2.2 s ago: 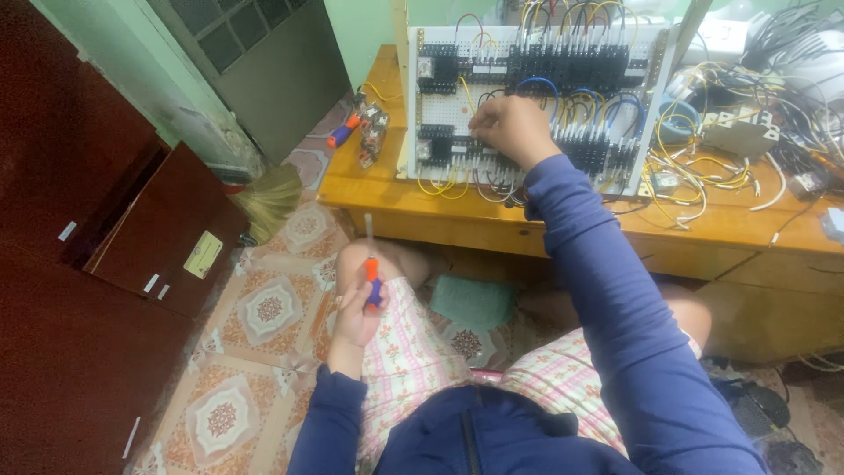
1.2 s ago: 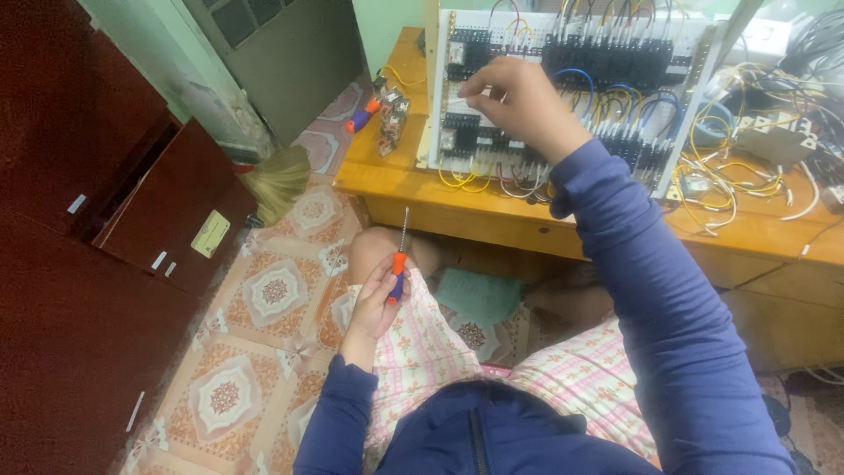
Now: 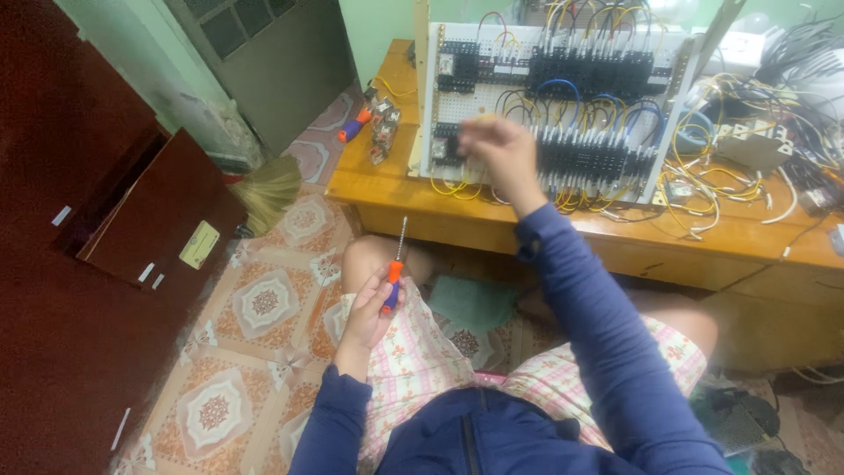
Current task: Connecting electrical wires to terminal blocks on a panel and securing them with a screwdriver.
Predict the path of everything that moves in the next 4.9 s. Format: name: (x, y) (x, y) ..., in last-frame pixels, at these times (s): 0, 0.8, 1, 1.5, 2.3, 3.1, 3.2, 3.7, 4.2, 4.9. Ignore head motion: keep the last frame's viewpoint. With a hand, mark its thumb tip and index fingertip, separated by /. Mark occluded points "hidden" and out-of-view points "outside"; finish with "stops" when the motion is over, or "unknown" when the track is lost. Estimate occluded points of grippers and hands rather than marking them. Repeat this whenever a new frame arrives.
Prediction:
orange and purple screwdriver: (396, 269) (442, 146) (450, 139) (458, 136) (470, 131) (462, 134) (462, 134) (426, 164) (391, 192) (338, 301)
short yellow wire: (484, 116) (491, 90) (492, 89) (484, 88) (481, 88) (480, 87) (481, 89) (472, 92) (482, 96) (484, 96)
left hand: (390, 284)/(393, 264) (441, 165)/(427, 142) (447, 152)/(442, 135) (471, 145)/(473, 127) (466, 141)/(465, 114) (455, 147)/(479, 94) (466, 135)/(461, 97) (455, 135)/(467, 109) (366, 196)/(361, 182) (328, 311)/(346, 304)
right hand: (460, 141)/(464, 123) (476, 112)/(479, 107) (476, 111)/(480, 107) (478, 113)/(476, 107) (478, 115)/(472, 108) (472, 109)/(468, 110) (468, 116)/(468, 111) (468, 113)/(466, 110) (466, 112)/(467, 110) (670, 252)/(671, 245)

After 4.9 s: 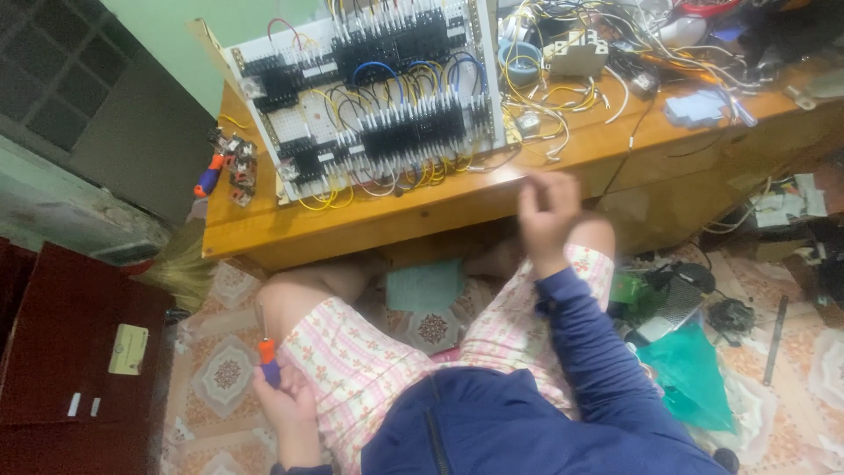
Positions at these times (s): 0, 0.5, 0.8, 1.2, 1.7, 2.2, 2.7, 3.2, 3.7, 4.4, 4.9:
orange and purple screwdriver: (266, 351) (268, 347) (266, 344) (269, 342) (275, 340) (296, 333) (281, 224) (300, 171) (314, 163) (311, 160) (309, 158)
short yellow wire: hidden (566, 90) (553, 88) (534, 83) (550, 47) (343, 86) (322, 106) (324, 100) stops
left hand: (259, 366)/(277, 350) (259, 362)/(276, 350) (255, 362)/(270, 352) (256, 360)/(276, 346) (264, 355)/(273, 354) (277, 351)/(281, 351) (273, 250)/(259, 234) (306, 188)/(298, 171) (323, 186)/(321, 162) (315, 171)/(304, 141) (316, 165)/(298, 136)
right hand: (528, 181)/(525, 175) (579, 110)/(579, 115) (556, 96)/(558, 98) (536, 80)/(541, 86) (542, 22)/(543, 21) (363, 119)/(366, 114) (322, 134)/(327, 130) (326, 132)/(327, 127) (324, 131)/(325, 129) stops

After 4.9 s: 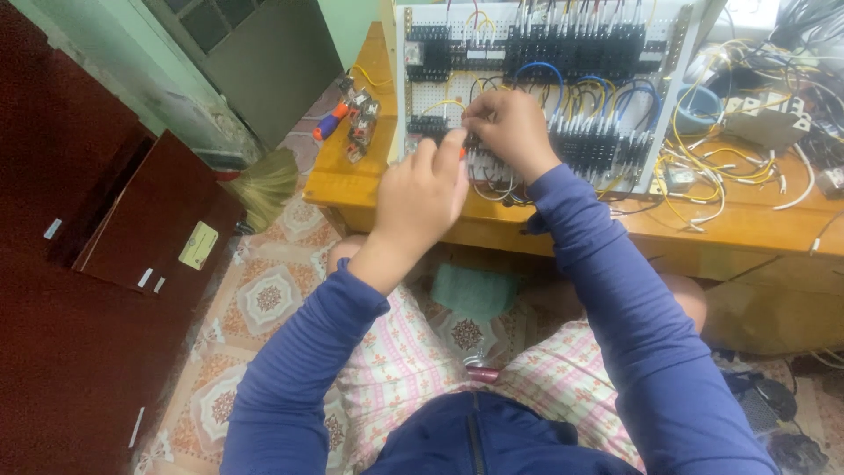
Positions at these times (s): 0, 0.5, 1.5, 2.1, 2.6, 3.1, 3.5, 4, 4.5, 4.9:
orange and purple screwdriver: (462, 152) (451, 149) hidden hidden hidden (423, 167) (367, 296) (361, 311) (338, 289) (332, 244)
short yellow wire: (485, 90) (485, 88) (481, 89) (481, 87) (480, 87) (479, 87) (466, 89) (452, 79) (456, 110) (452, 113)
left hand: (465, 161)/(461, 127) (450, 163)/(446, 127) (451, 172)/(472, 127) (460, 149)/(466, 123) (458, 153)/(475, 133) (425, 182)/(424, 171) (358, 301)/(350, 298) (346, 317)/(344, 314) (319, 294)/(311, 294) (314, 249)/(290, 247)
right hand: (471, 119)/(467, 115) (466, 119)/(468, 122) (470, 122)/(469, 120) (470, 121)/(471, 120) (465, 122)/(470, 120) (467, 120)/(469, 120) (458, 114)/(460, 108) (448, 86)/(458, 70) (443, 111)/(463, 89) (442, 121)/(452, 114)

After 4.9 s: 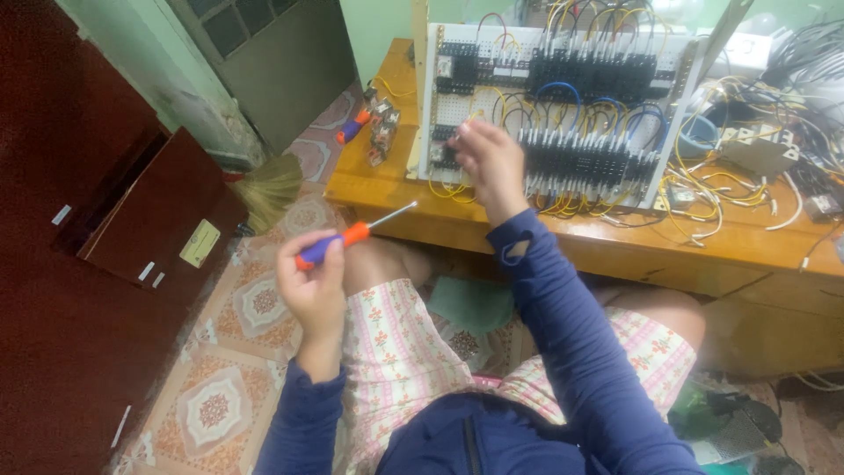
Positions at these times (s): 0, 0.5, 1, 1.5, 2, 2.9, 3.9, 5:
orange and purple screwdriver: (356, 234) (425, 145) (442, 141) (457, 137) (456, 138) (453, 140) (452, 135) hidden
short yellow wire: (472, 120) (479, 97) (476, 98) (476, 94) (479, 92) (478, 91) (479, 91) hidden
left hand: (339, 237)/(316, 234) (423, 158)/(417, 144) (447, 152)/(458, 137) (463, 143)/(452, 123) (462, 146)/(464, 122) (451, 153)/(453, 122) (447, 149)/(458, 114) (453, 128)/(484, 95)
right hand: (463, 126)/(471, 122) (467, 111)/(470, 109) (465, 109)/(466, 117) (468, 106)/(469, 114) (456, 110)/(461, 107) (466, 112)/(466, 110) (460, 119)/(463, 117) (467, 106)/(466, 113)

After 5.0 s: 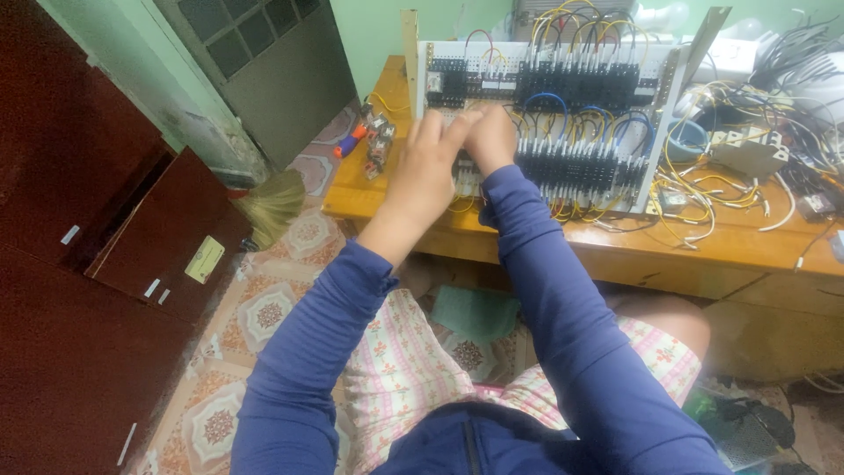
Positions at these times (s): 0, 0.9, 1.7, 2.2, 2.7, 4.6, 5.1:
orange and purple screwdriver: hidden (379, 182) (341, 275) (350, 279) (357, 275) hidden hidden
left hand: (448, 143)/(477, 111) (358, 203)/(354, 190) (327, 286)/(337, 281) (331, 279)/(345, 284) (344, 280)/(354, 270) (525, 414)/(526, 449) unknown
right hand: (463, 121)/(463, 127) (458, 127)/(464, 126) (539, 268)/(537, 268) (727, 200)/(732, 199) (696, 202)/(709, 209) (730, 206)/(723, 205) (710, 208)/(708, 199)

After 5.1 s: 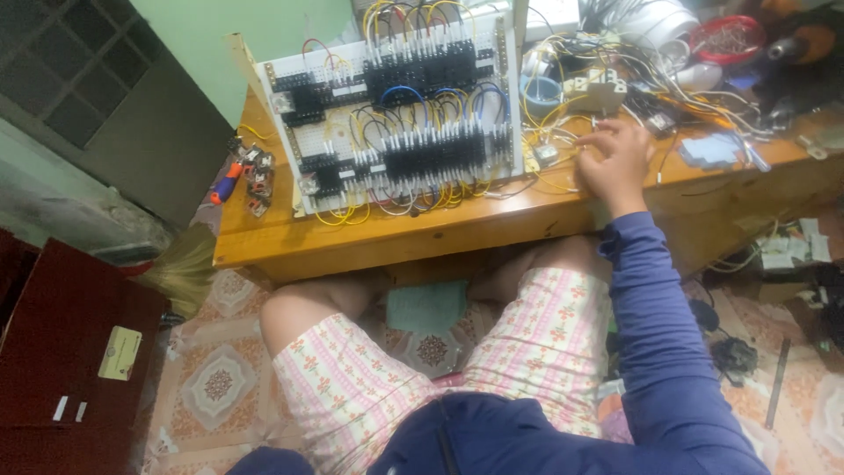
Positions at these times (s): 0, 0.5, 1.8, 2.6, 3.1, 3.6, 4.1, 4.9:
orange and purple screwdriver: hidden hidden (345, 332) (307, 186) (323, 180) (336, 186) (279, 184) (284, 181)
short yellow wire: (575, 139) (576, 136) (398, 245) (328, 127) (332, 137) (331, 134) (321, 130) (318, 128)
right hand: (583, 153)/(579, 146) (600, 155)/(582, 148) (404, 268)/(404, 275) (343, 145)/(343, 139) (350, 151)/(347, 146) (350, 151)/(344, 143) (333, 147)/(330, 139) (332, 142)/(331, 135)

